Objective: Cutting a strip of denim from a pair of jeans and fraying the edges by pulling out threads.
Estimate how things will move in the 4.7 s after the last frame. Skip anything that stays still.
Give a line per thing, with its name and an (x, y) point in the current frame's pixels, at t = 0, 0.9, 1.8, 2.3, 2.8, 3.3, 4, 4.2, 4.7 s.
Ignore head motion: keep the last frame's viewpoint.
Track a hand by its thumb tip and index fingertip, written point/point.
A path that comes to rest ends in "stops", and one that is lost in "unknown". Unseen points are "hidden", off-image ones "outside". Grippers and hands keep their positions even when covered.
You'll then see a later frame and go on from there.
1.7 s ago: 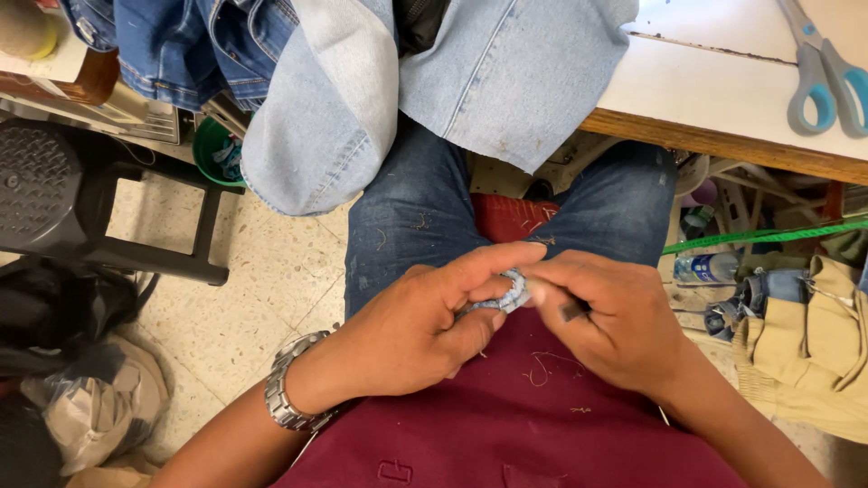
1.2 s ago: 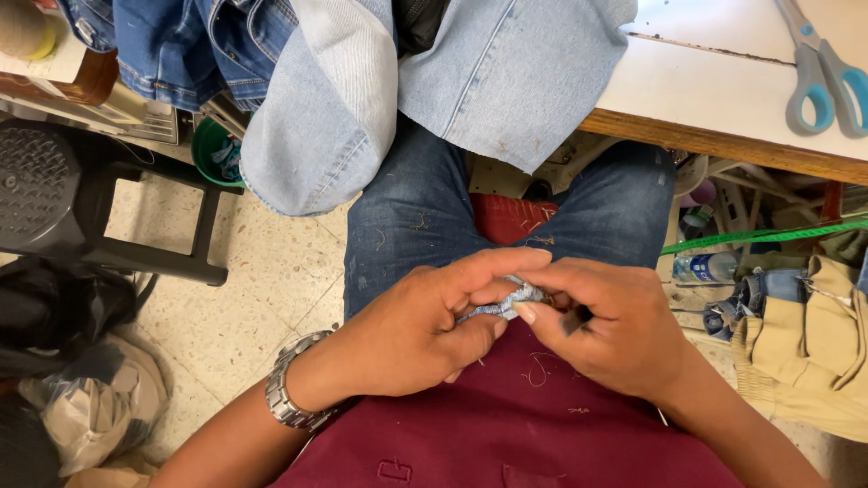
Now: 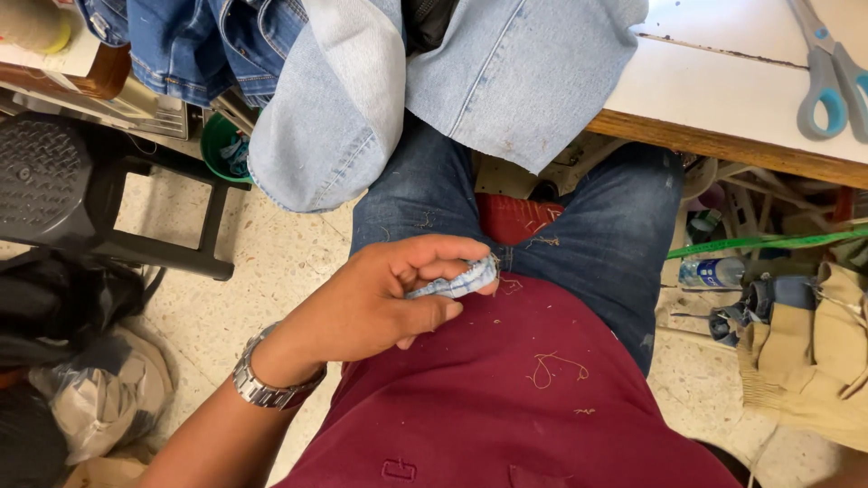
light blue denim hem loop: (464, 281) (505, 301) (531, 266) (494, 254) (500, 233) (481, 226) (472, 220) (489, 223) (486, 218)
thin metal blade with red end: hidden (595, 291) (591, 278) (589, 271) (584, 277) (578, 284) (550, 305) (517, 312) (547, 271)
left hand: (454, 311)/(488, 254) (506, 322)/(524, 304) (458, 256)/(475, 237) (482, 260)/(506, 223) (494, 219)/(494, 163) (482, 204)/(479, 177) (467, 186)/(460, 156) (484, 197)/(474, 166) (470, 186)/(457, 151)
right hand: (830, 268)/(808, 255) (540, 301)/(535, 302) (602, 219)/(589, 206) (537, 268)/(540, 235) (506, 264)/(511, 280) (531, 279)/(529, 275) (498, 324)/(514, 280) (491, 285)/(487, 279) (503, 279)/(519, 265)

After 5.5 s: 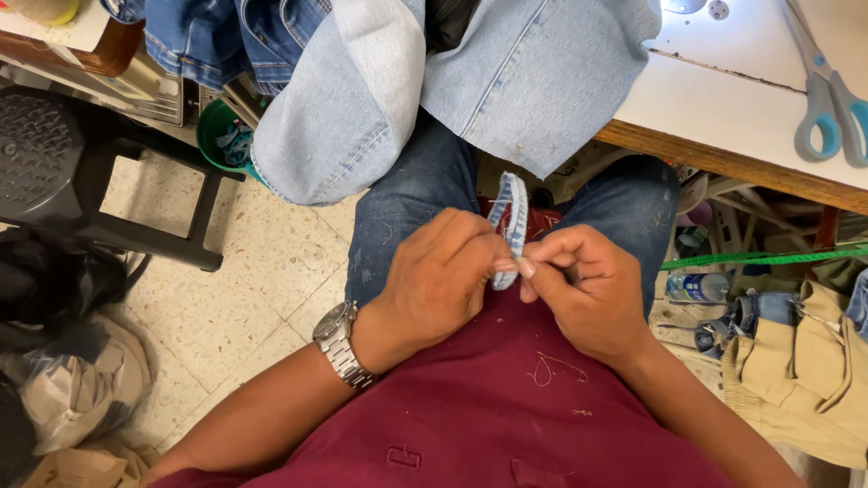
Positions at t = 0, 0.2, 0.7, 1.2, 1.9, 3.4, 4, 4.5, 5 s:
light blue denim hem loop: (510, 230) (508, 232) (535, 227) (515, 243) (500, 264) (507, 277) (503, 277) (503, 271) (520, 265)
thin metal blade with red end: (578, 270) (586, 271) (628, 235) (574, 267) hidden (557, 321) (558, 331) (572, 300) (585, 272)
left hand: (512, 252)/(512, 252) (456, 217)/(447, 225) (518, 276)/(531, 215) (521, 289)/(524, 261) (512, 290)/(521, 257) (526, 255)/(532, 273) (529, 250)/(527, 273) (516, 234)/(529, 247) (521, 261)/(527, 241)
right hand: (525, 263)/(533, 254) (539, 256)/(549, 251) (567, 230)/(584, 221) (540, 273)/(551, 223) (555, 244)/(555, 232) (562, 283)/(525, 288) (520, 302)/(516, 279) (570, 333)/(586, 350) (542, 254)/(531, 275)

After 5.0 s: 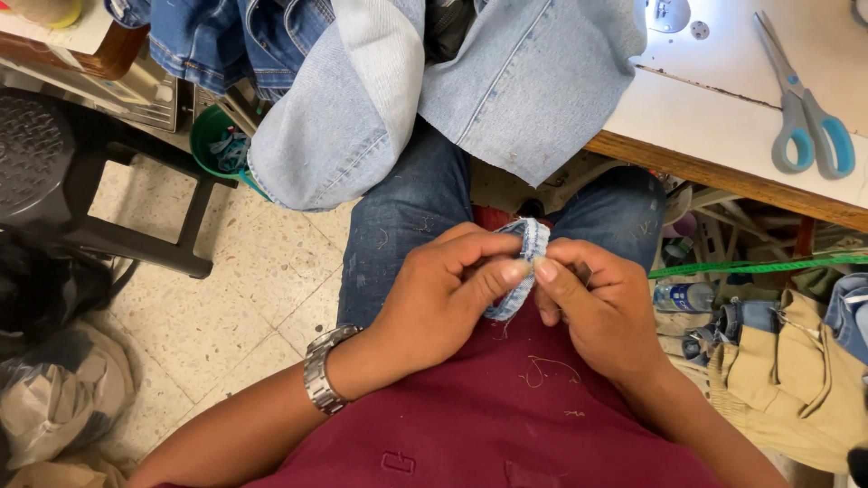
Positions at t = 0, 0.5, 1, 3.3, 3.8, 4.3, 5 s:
light blue denim hem loop: (518, 267) (525, 256) (532, 244) hidden hidden (481, 264) (493, 277)
thin metal blade with red end: (580, 274) (612, 268) hidden hidden hidden hidden hidden
left hand: (520, 263)/(526, 243) (438, 228)/(438, 234) (530, 282)/(541, 277) unknown
right hand: (540, 257)/(529, 277) (570, 253)/(555, 251) (563, 252)/(557, 265) unknown

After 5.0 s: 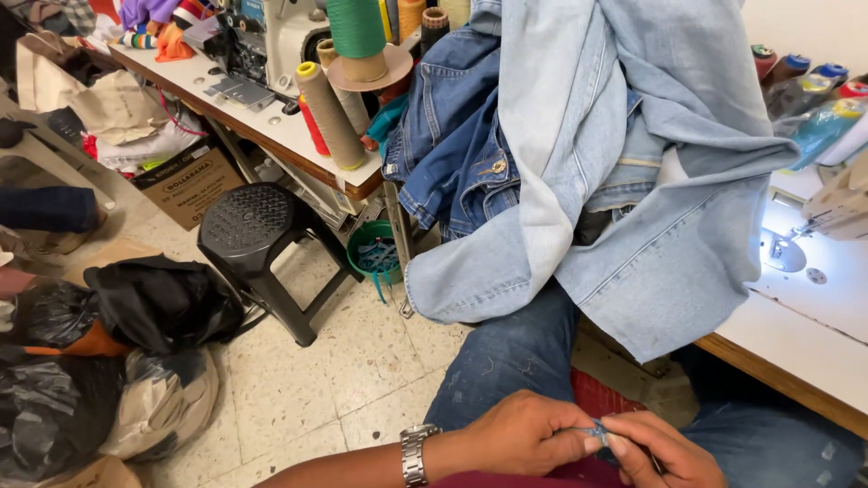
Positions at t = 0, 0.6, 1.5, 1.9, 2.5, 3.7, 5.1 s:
light blue denim hem loop: (597, 432) (598, 429) (610, 398) (610, 405) (613, 406) (601, 436) (620, 466)
left hand: (594, 443)/(596, 441) (582, 436)/(588, 442) (591, 411)/(609, 406) (602, 430)/(615, 414) (598, 423)/(606, 414) (598, 456)/(585, 464) (621, 445)/(581, 480)
right hand: (615, 439)/(600, 421) (702, 419)/(700, 391) (645, 415)/(642, 406) (636, 424)/(629, 415) (621, 467)/(617, 468) (629, 459)/(626, 452) outside/(618, 431)

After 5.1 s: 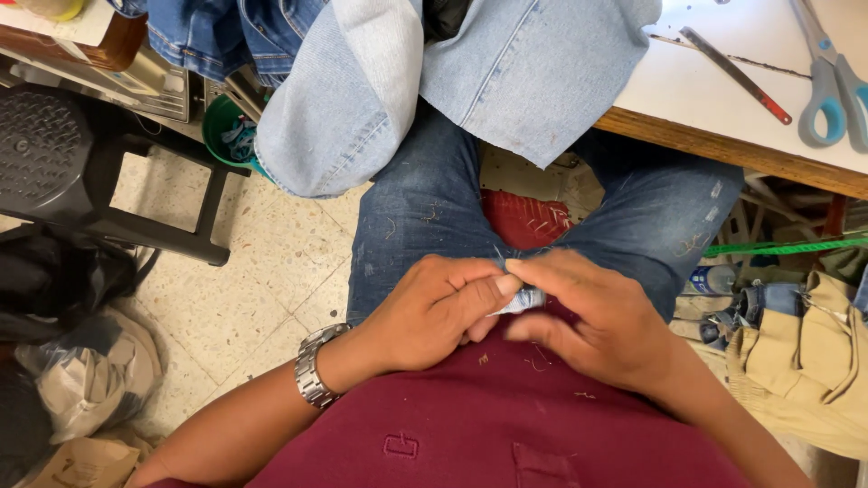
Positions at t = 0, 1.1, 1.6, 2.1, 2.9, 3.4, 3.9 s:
light blue denim hem loop: (519, 298) (538, 261) (572, 255) (568, 261) (572, 252) (589, 250) (582, 240)
left hand: (515, 280)/(482, 329) (504, 272)/(525, 248) (420, 188)/(417, 226) (524, 256)/(531, 239) (503, 247)/(522, 214) (424, 191)/(436, 206) (513, 271)/(523, 259)
right hand: (520, 320)/(515, 261) (597, 227)/(588, 199) (640, 210)/(630, 189) (621, 218)/(607, 193) (641, 199)/(619, 182) (657, 193)/(637, 180) (653, 181)/(635, 164)

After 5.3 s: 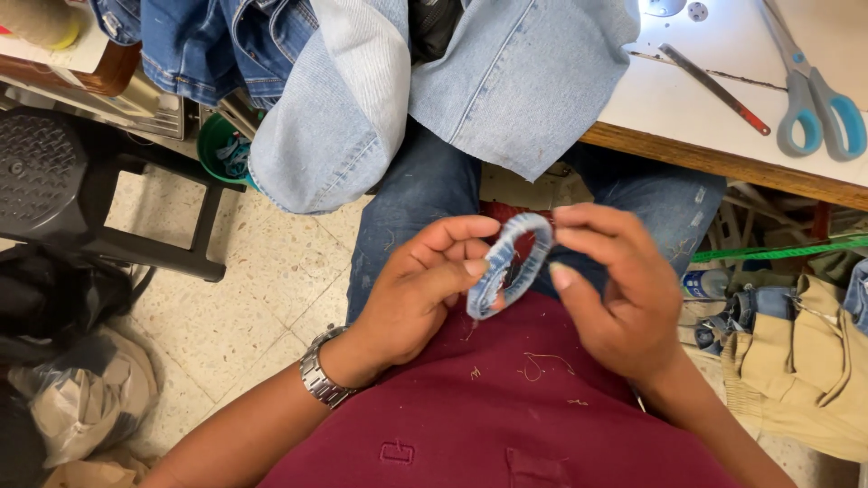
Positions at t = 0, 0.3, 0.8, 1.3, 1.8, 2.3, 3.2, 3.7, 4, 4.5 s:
light blue denim hem loop: (509, 264) (503, 291) (560, 290) (527, 274) (522, 282) (519, 289) (512, 306) (524, 289) (515, 288) (528, 276)
left hand: (483, 267)/(499, 230) (492, 272)/(512, 259) (499, 315)/(497, 334) (495, 298)/(536, 271) (491, 313)/(534, 282) (486, 318)/(528, 287) (488, 305)/(523, 276) (509, 285)/(521, 289) (503, 276)/(512, 295) (481, 249)/(491, 275)
right hand: (560, 263)/(561, 230) (556, 263)/(535, 275) (662, 199)/(633, 269) (555, 269)/(561, 249) (557, 280)/(542, 258) (540, 305)/(534, 280) (544, 295)/(534, 276) (542, 301)/(539, 284) (534, 291)/(535, 281) (649, 264)/(625, 266)

